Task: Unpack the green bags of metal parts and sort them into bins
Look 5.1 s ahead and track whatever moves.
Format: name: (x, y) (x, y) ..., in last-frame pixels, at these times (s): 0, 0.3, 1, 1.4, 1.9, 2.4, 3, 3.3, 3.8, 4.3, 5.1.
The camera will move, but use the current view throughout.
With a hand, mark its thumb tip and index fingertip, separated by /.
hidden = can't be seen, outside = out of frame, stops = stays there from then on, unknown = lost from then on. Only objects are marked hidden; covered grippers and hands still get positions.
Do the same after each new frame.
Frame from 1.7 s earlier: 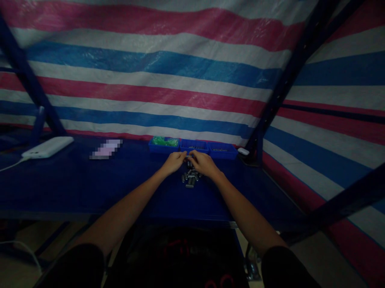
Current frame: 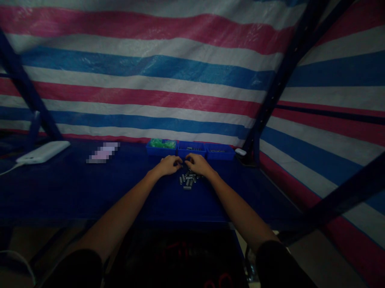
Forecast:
small silver metal cylinder: (182, 163) (182, 163) (184, 155) hidden hidden hidden hidden hidden hidden hidden hidden
small silver metal cylinder: hidden hidden hidden hidden (181, 154) (184, 157) (193, 144) hidden hidden hidden hidden
small silver metal cylinder: hidden hidden hidden hidden hidden hidden hidden hidden (183, 158) (184, 159) (198, 149)
left hand: (179, 166)/(182, 163) (180, 163)/(182, 163) (184, 157)/(183, 161) (181, 181)/(181, 177) (179, 156)/(179, 152) (182, 156)/(183, 152) (187, 158)/(191, 156) (185, 168)/(187, 168) (181, 158)/(180, 156) (182, 158)/(181, 158) (183, 168)/(181, 166)
right hand: (186, 163)/(185, 159) (184, 164)/(183, 160) (186, 155)/(187, 155) (195, 150)/(198, 145) (186, 160)/(183, 154) (186, 158)/(184, 156) (195, 146)/(195, 145) (202, 146)/(206, 140) (187, 162)/(186, 156) (187, 161)/(185, 157) (196, 152)/(198, 151)

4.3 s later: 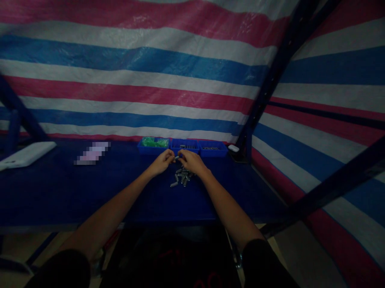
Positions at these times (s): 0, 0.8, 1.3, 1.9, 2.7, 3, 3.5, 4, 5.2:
small silver metal cylinder: (177, 158) (191, 147) hidden hidden hidden hidden hidden hidden hidden
small silver metal cylinder: hidden hidden hidden hidden (173, 158) (175, 159) (174, 157) (188, 144) hidden
small silver metal cylinder: (174, 184) (174, 184) (174, 184) (174, 184) (174, 184) (174, 184) (174, 184) (173, 184) (170, 155)
left hand: (175, 157)/(173, 157) (176, 167)/(174, 165) (174, 153)/(171, 164) (176, 157)/(176, 158) (173, 160)/(171, 159) (174, 157)/(172, 156) (174, 155)/(174, 158) (174, 188)/(173, 178) (171, 154)/(171, 152)
right hand: (180, 160)/(178, 156) (188, 151)/(191, 149) (177, 160)/(176, 158) (178, 154)/(178, 153) (174, 163)/(174, 156) (175, 162)/(175, 160) (174, 161)/(174, 155) (189, 145)/(189, 144) (176, 160)/(173, 153)

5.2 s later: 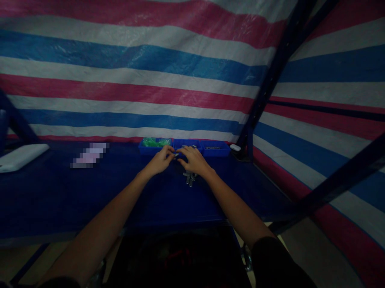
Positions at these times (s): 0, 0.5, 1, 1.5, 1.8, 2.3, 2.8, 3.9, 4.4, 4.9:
small silver metal cylinder: (176, 154) (178, 152) (190, 141) hidden hidden hidden hidden hidden hidden hidden
small silver metal cylinder: hidden hidden hidden (185, 169) (179, 157) (181, 156) hidden hidden hidden hidden
left hand: (174, 154)/(174, 151) (177, 152)/(178, 152) (188, 171)/(189, 169) (184, 170)/(186, 168) (178, 155)/(178, 154) (182, 159)/(183, 159) (187, 168)/(190, 163) (180, 158)/(181, 155) (182, 159)/(183, 158) (182, 169)/(183, 165)
right hand: (180, 160)/(176, 152) (178, 155)/(178, 151) (191, 143)/(191, 141) (187, 152)/(187, 152) (180, 160)/(180, 157) (183, 154)/(185, 159) (191, 146)/(193, 142) (182, 154)/(183, 161) (186, 153)/(184, 150) (189, 152)/(189, 145)

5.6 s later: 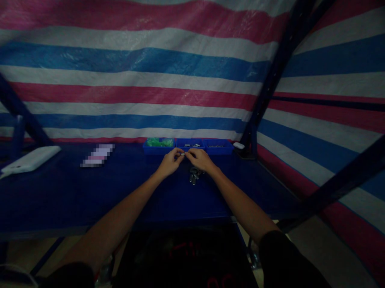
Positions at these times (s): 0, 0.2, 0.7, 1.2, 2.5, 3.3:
small silver metal cylinder: (183, 154) (183, 153) (195, 137) hidden hidden hidden
left hand: (183, 156)/(184, 153) (183, 154)/(183, 155) (191, 171)/(194, 168) (184, 163)/(184, 164) (191, 168)/(191, 168) (187, 160)/(187, 163)
right hand: (186, 153)/(187, 159) (185, 155)/(185, 155) (196, 142)/(197, 139) (186, 161)/(186, 159) unknown

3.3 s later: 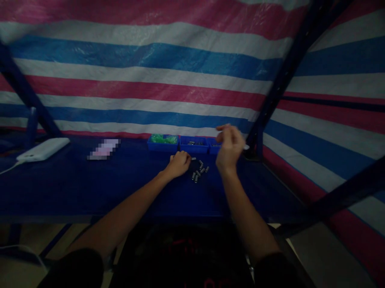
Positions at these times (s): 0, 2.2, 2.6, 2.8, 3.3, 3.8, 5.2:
small silver metal cylinder: (193, 158) (197, 152) (195, 153) (193, 154) (191, 155) (191, 153) hidden

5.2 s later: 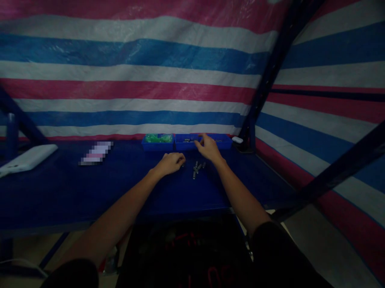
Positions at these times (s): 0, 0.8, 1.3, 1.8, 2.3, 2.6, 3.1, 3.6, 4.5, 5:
small silver metal cylinder: (183, 165) (182, 151) (182, 149) (195, 128) hidden hidden hidden hidden hidden hidden
small silver metal cylinder: hidden hidden hidden hidden (190, 166) (182, 152) (181, 148) (195, 123) hidden hidden
small silver metal cylinder: (194, 176) (194, 176) (194, 176) (194, 176) (194, 176) (194, 176) (194, 176) (194, 176) (179, 152) (179, 148)
left hand: (185, 161)/(184, 162) (179, 147)/(181, 147) (181, 149)/(181, 151) (191, 167)/(195, 164) (188, 165)/(186, 164) (179, 151)/(179, 155) (182, 150)/(181, 150) (196, 178)/(192, 171) (177, 149)/(175, 157) (178, 148)/(178, 150)
right hand: (195, 139)/(196, 135) (184, 154)/(183, 153) (183, 149)/(184, 151) (196, 131)/(197, 128) (186, 150)/(186, 151) (182, 155)/(181, 152) (183, 148)/(183, 148) (197, 129)/(198, 124) (181, 155)/(179, 152) (179, 150)/(179, 147)

